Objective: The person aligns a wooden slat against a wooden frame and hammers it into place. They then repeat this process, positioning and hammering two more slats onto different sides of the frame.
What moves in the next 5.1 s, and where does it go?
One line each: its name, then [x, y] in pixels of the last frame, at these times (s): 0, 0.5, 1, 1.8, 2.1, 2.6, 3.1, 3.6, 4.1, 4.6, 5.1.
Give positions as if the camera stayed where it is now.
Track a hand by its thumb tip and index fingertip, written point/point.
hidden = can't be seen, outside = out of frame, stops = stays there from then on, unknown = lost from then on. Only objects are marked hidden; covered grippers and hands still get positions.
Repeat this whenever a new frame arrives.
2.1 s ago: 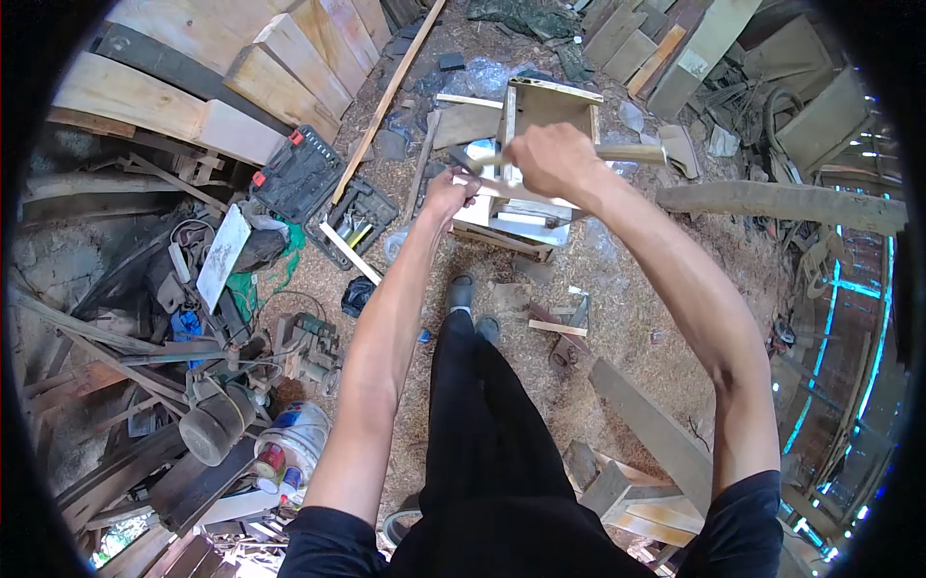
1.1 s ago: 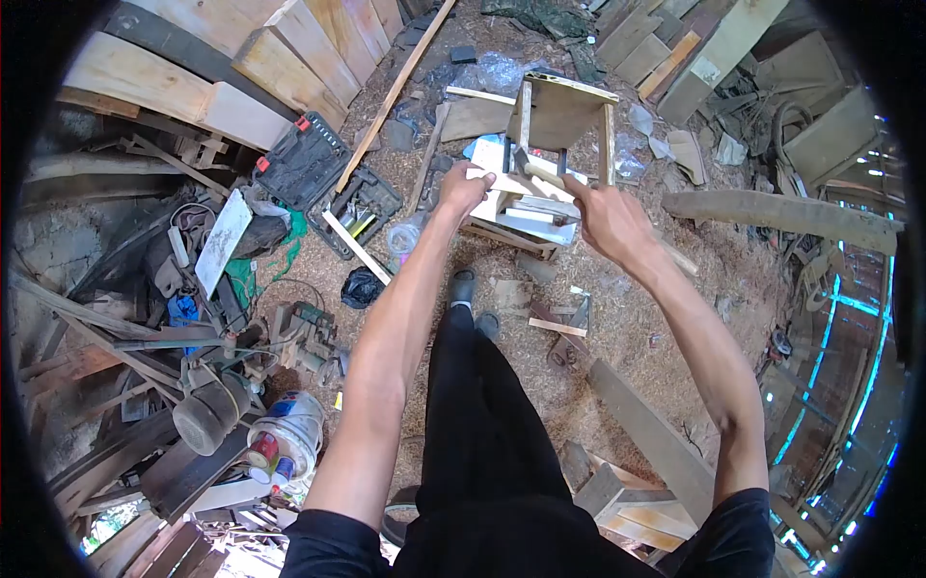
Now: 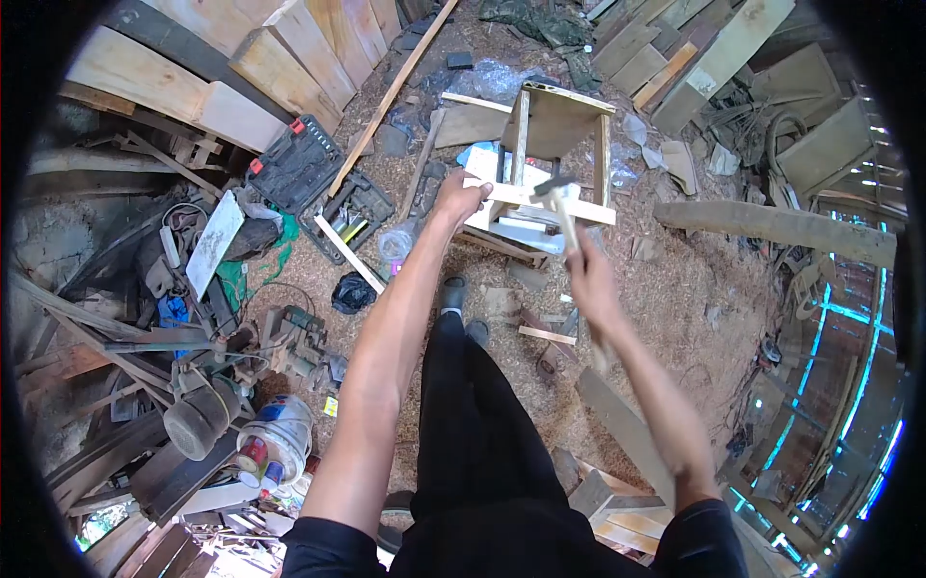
wooden-handled hammer: [572, 243] [537, 251] [540, 254] [547, 246] [533, 245] [541, 249] [520, 251] [542, 249] stops
left hand: [492, 184]/[483, 182] [494, 184]/[488, 170] [492, 190]/[487, 186] [507, 195]/[495, 197] stops
right hand: [572, 253]/[577, 231] [529, 259]/[535, 238] [537, 263]/[553, 236] [542, 268]/[561, 235] [525, 270]/[546, 239] [538, 268]/[562, 240] [534, 280]/[525, 242] [554, 276]/[536, 242] [547, 281]/[550, 249] [549, 272]/[542, 240] [536, 269]/[557, 239]

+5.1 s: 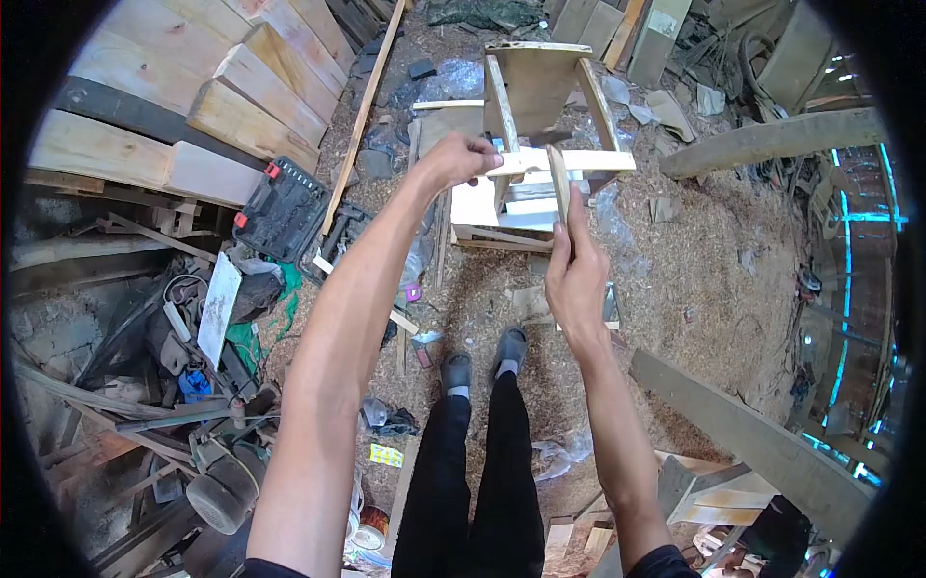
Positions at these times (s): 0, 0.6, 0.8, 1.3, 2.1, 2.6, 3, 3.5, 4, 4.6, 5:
wooden-handled hammer: [563, 202] [556, 211] [540, 211] [545, 209] [566, 198] [553, 196] [549, 195] [553, 196] [565, 186] [574, 176] [545, 197]
right hand: [559, 230]/[574, 185] [552, 250]/[560, 204] [548, 249]/[542, 200] [554, 243]/[548, 196] [566, 220]/[572, 179] [563, 222]/[558, 178] [558, 224]/[555, 175] [563, 225]/[559, 183] [557, 224]/[561, 179] [568, 217]/[574, 167] [559, 216]/[560, 168]

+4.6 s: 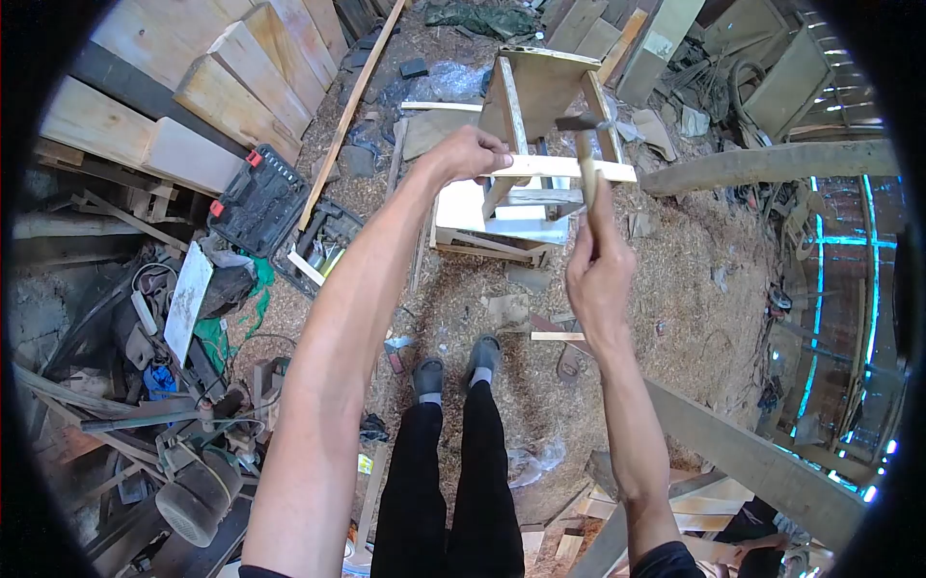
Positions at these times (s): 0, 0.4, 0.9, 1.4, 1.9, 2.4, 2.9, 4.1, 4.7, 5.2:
wooden-handled hammer: [590, 188] [558, 206] [574, 191] [571, 199] [595, 180] [584, 185] [586, 177] [538, 223] [557, 217] [564, 209]
right hand: [580, 228]/[592, 178] [569, 226]/[576, 179] [573, 222]/[579, 178] [568, 230]/[571, 187] [602, 189]/[599, 164] [602, 187]/[595, 164] [595, 207]/[589, 160] [560, 252]/[532, 206] [564, 253]/[548, 203] [580, 233]/[566, 188]

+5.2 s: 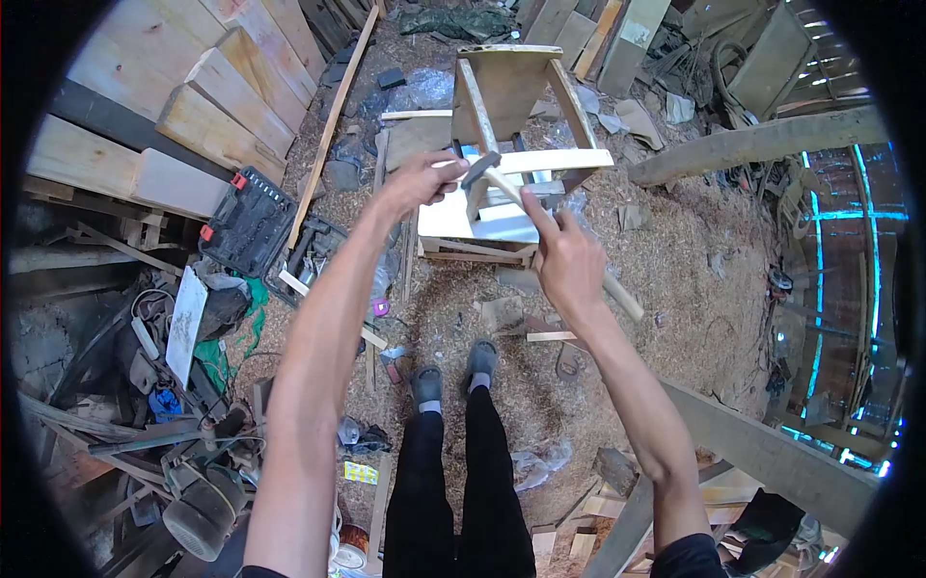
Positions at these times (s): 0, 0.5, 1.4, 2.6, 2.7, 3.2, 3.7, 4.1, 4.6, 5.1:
wooden-handled hammer: [530, 210] [533, 201] [532, 204] [542, 203] [525, 200] [547, 202] [538, 196] [539, 193] stops
left hand: [470, 165]/[467, 179] [488, 161]/[475, 161] [487, 168]/[483, 172] [483, 166]/[484, 168] stops
right hand: [549, 232]/[529, 187] [545, 227]/[548, 182] [540, 243]/[539, 193] [537, 239]/[539, 190] [538, 238]/[531, 189] [544, 237]/[555, 190] [549, 235]/[543, 183] [546, 231]/[543, 181] [545, 240]/[536, 191] [555, 229]/[547, 183]

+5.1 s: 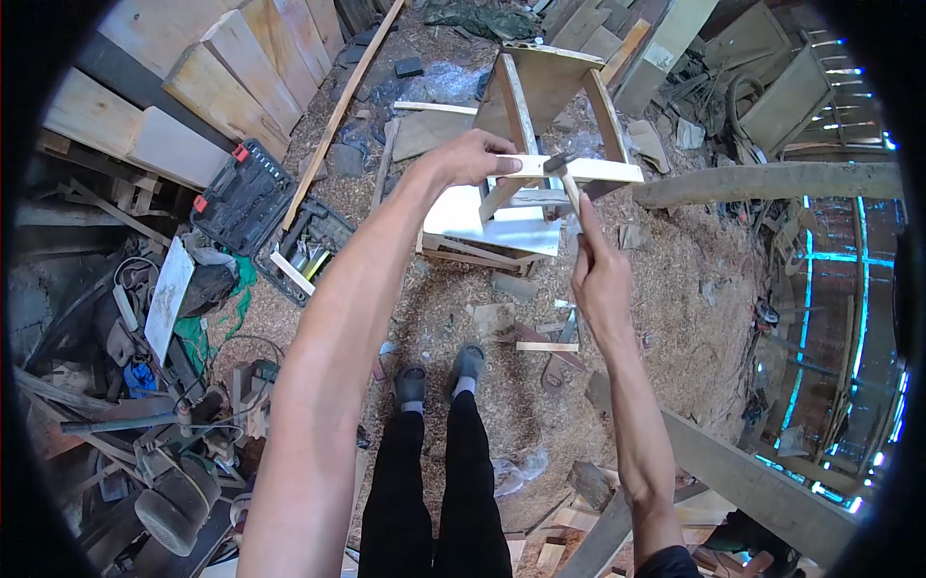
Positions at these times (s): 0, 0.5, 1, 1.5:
right hand: [583, 247]/[584, 200] [586, 243]/[600, 193] [583, 243]/[580, 192] [605, 227]/[615, 180]

